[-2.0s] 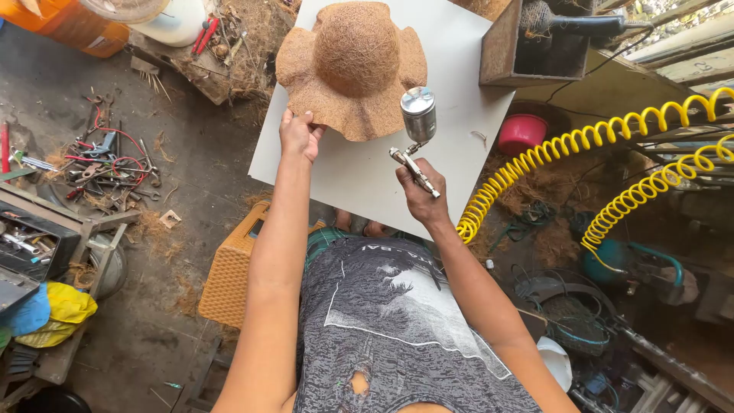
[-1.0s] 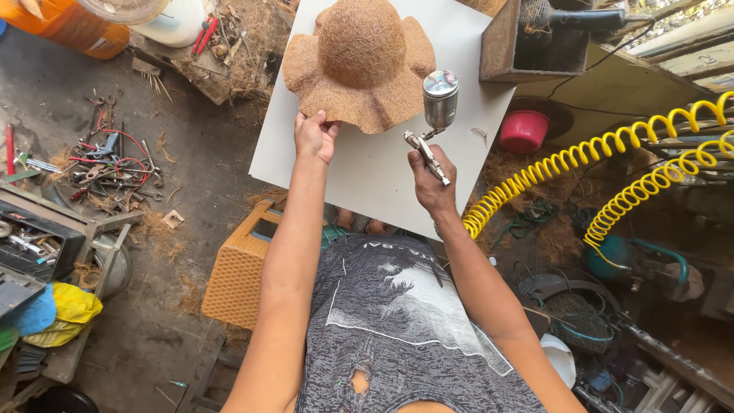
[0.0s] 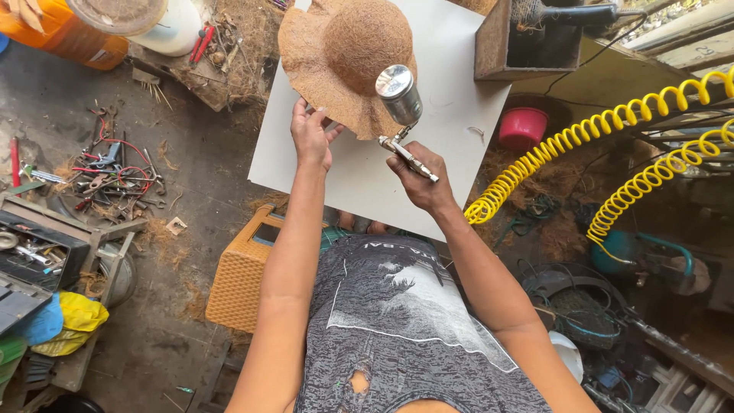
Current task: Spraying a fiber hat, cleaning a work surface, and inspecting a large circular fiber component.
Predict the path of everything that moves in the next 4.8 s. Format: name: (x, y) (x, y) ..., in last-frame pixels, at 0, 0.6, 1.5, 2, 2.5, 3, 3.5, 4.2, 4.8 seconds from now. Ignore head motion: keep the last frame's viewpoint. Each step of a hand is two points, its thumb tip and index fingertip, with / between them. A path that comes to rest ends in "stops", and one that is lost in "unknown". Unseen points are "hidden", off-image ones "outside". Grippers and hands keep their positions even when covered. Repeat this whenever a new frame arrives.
brown fiber hat with wavy brim: (351, 63) (342, 74) (349, 86) (369, 88) (368, 56) (365, 59) (364, 59) (365, 58) (357, 51)
metal spray gun with cup: (403, 131) (440, 106) (450, 116) (444, 137) (440, 125) (461, 97) (455, 88) (406, 119) (431, 134)
yellow coiled air hose: (569, 138) (570, 131) (568, 138) (560, 124) (568, 151) (569, 120) (566, 131) (561, 124) (567, 146)
left hand: (323, 110)/(311, 92) (304, 124)/(293, 107) (286, 119)/(274, 101) (349, 153)/(341, 148) (340, 109)/(333, 107) (343, 109)/(337, 106) (336, 109)/(335, 107) (341, 110)/(341, 108) (332, 103)/(331, 101)
right hand: (387, 158)/(399, 164) (418, 123)/(428, 136) (429, 132)/(432, 139) (425, 156)/(428, 158) (420, 144)/(424, 151) (436, 110)/(442, 127) (430, 100)/(438, 119) (385, 137)/(400, 150) (409, 148)/(418, 162)

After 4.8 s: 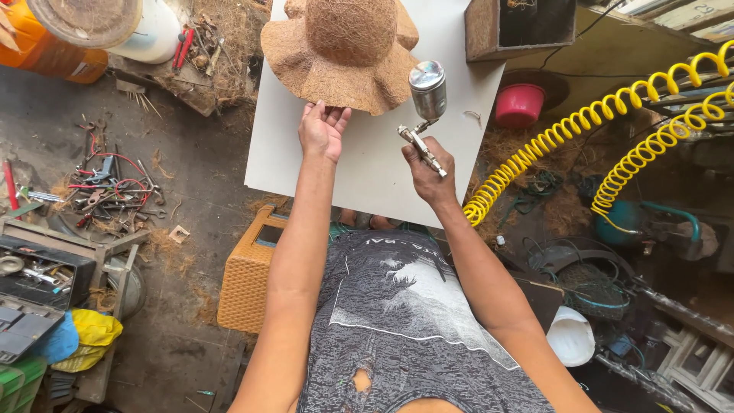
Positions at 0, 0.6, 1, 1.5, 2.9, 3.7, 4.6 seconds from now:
brown fiber hat with wavy brim: (342, 44) (332, 54) (324, 67) (320, 54) (340, 87) (360, 69) (348, 66)
metal spray gun with cup: (424, 126) (434, 116) (430, 125) (434, 135) (429, 120) (429, 140) (466, 108)
yellow coiled air hose: (567, 127) (563, 106) (555, 110) (558, 121) (549, 118) (553, 131) (572, 112)
left hand: (321, 100)/(319, 99) (310, 110)/(309, 109) (299, 138)/(292, 143) (323, 117)/(319, 118) (288, 131)/(287, 125) (353, 127)/(349, 128) (331, 122)/(327, 125)
right hand: (403, 143)/(414, 156) (413, 132)/(424, 145) (410, 143)/(415, 146) (413, 155)/(417, 155) (410, 139)/(415, 145) (410, 159)/(415, 166) (444, 121)/(452, 137)

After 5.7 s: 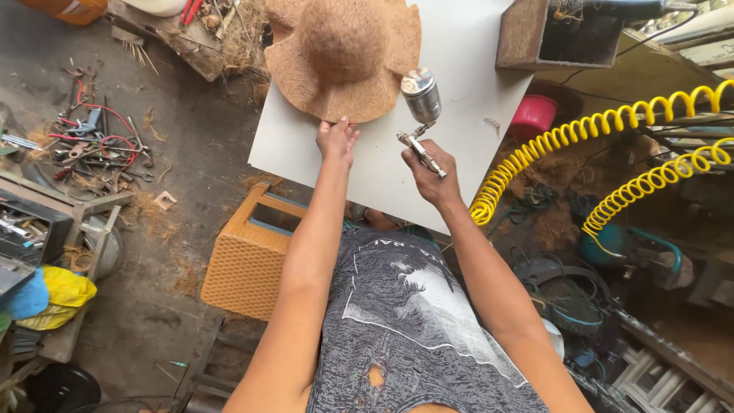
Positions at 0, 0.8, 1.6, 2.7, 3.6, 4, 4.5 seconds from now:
brown fiber hat with wavy brim: (343, 48) (350, 48) (367, 67) (398, 64) stops
metal spray gun with cup: (422, 128) (466, 109) (467, 124) (486, 150) (507, 157) (494, 160) (488, 159)
yellow coiled air hose: (570, 134) (581, 135) (592, 131) (666, 147) (699, 150) (693, 137) (685, 157)
left hand: (347, 117)/(337, 112) (341, 113)/(333, 112) (329, 123)/(324, 109) (519, 143)/(524, 71) (500, 146)/(502, 145) (500, 147)/(483, 144) (490, 147)/(475, 141)
right hand: (399, 147)/(406, 151) (443, 122)/(450, 138) (441, 144)/(450, 152) (445, 170)/(449, 169) (466, 167)/(480, 159) (460, 173)/(471, 166) (458, 177)/(466, 168)

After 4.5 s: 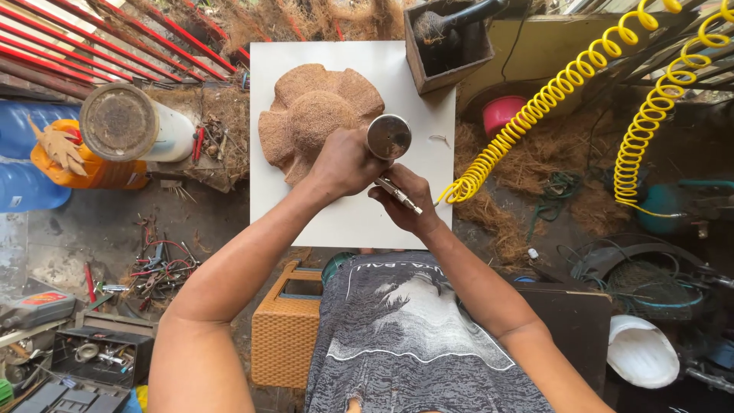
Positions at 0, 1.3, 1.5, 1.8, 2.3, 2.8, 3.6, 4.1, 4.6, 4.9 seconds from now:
brown fiber hat with wavy brim: (320, 125) (319, 116) (314, 114) (302, 114) (289, 130) (280, 136) (277, 135) (280, 132) (301, 69) (320, 103)
metal spray gun with cup: (391, 168) (433, 181) (429, 165) (408, 154) (371, 158) (348, 158) (350, 145) (343, 157) (405, 134) (386, 145)
yellow coiled air hose: (541, 101) (518, 111) (526, 110) (510, 100) (490, 97) (502, 146) (484, 121) (493, 139) (497, 93) (507, 111)
left hand: (388, 158)/(378, 158) (318, 176)/(319, 177) (310, 171)/(311, 175) (274, 158)/(278, 159) (237, 134)/(238, 132) (229, 135)/(231, 133) (234, 135)/(236, 134) (234, 133)/(235, 133) (256, 118)/(252, 119) (290, 152)/(284, 152)
right hand: (368, 191)/(377, 182) (411, 204)/(417, 200) (409, 184)/(414, 187) (390, 173)/(396, 175) (357, 183)/(365, 182) (336, 182)/(350, 184) (338, 168)/(350, 174) (333, 181)/(346, 185) (384, 153)/(389, 158) (371, 167)/(378, 168)

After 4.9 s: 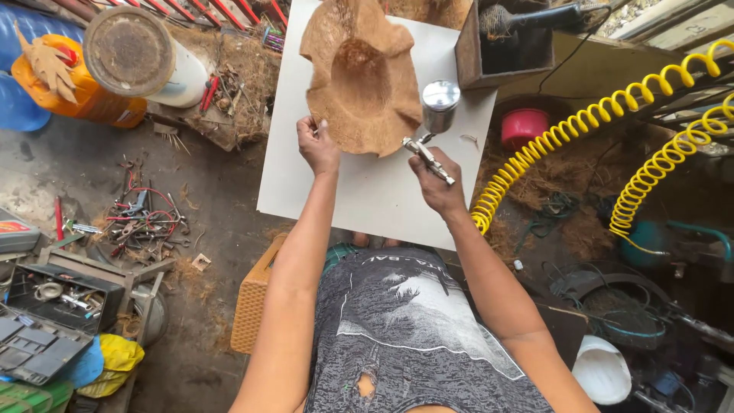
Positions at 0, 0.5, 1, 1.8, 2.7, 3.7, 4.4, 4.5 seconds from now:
brown fiber hat with wavy brim: (360, 77) (359, 78) (354, 78) (349, 77) (350, 77) (357, 82) (313, 85) (314, 88)
metal spray gun with cup: (431, 137) (437, 141) (439, 138) (410, 108) (412, 119) (399, 145) (390, 129) (378, 126)
yellow coiled air hose: (568, 127) (569, 150) (564, 118) (561, 128) (559, 143) (554, 130) (530, 120) (524, 122)
left hand: (319, 122)/(313, 121) (318, 124)/(311, 123) (313, 125)/(307, 123) (320, 135)/(305, 116) (321, 134)/(306, 115) (321, 56)/(297, 37) (304, 140)/(302, 142) (305, 144)/(304, 148)
right hand: (411, 156)/(416, 159) (417, 156)/(425, 166) (419, 153)/(427, 164) (383, 114)/(392, 128) (384, 130)/(397, 143) (387, 166)/(391, 169) (374, 149)/(378, 150) (362, 147)/(369, 152)

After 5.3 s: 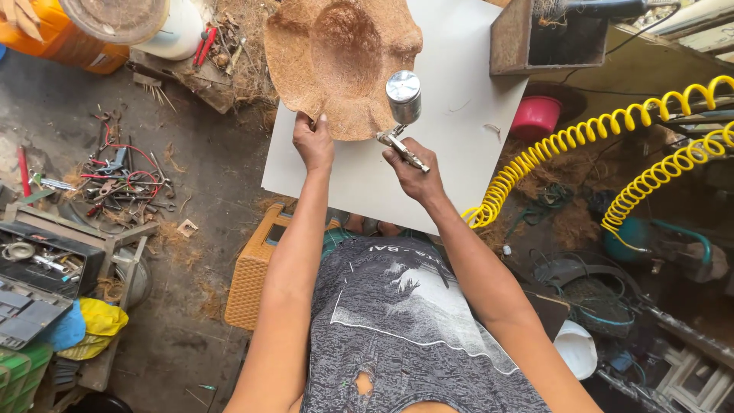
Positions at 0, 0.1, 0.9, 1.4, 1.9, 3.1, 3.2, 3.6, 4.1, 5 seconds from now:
brown fiber hat with wavy brim: (342, 57) (342, 57) (315, 42) (310, 37) (313, 36) (312, 44) (317, 42) (320, 36) stops
metal spray gun with cup: (401, 127) (406, 125) (417, 90) (425, 75) (412, 93) (428, 112) (420, 117) (423, 107) (403, 106) (433, 83)
yellow coiled air hose: (569, 138) (570, 135) (569, 117) (557, 95) (558, 115) (542, 126) (540, 126) (543, 118) (537, 118) (551, 107)
left hand: (321, 118)/(318, 115) (320, 118)/(316, 115) (284, 103)/(277, 93) (278, 94)/(270, 85) (278, 93)/(271, 85) (268, 96)/(267, 99) (279, 97)/(274, 101) (294, 94)/(286, 97) (297, 89)/(291, 88) (313, 99)/(307, 98)
right hand: (382, 150)/(395, 159) (383, 144)/(397, 153) (396, 113)/(409, 121) (402, 94)/(415, 106) (390, 116)/(405, 123) (399, 127)/(410, 133) (392, 132)/(402, 139) (395, 122)/(405, 132) (378, 124)/(391, 137) (405, 94)/(416, 111)

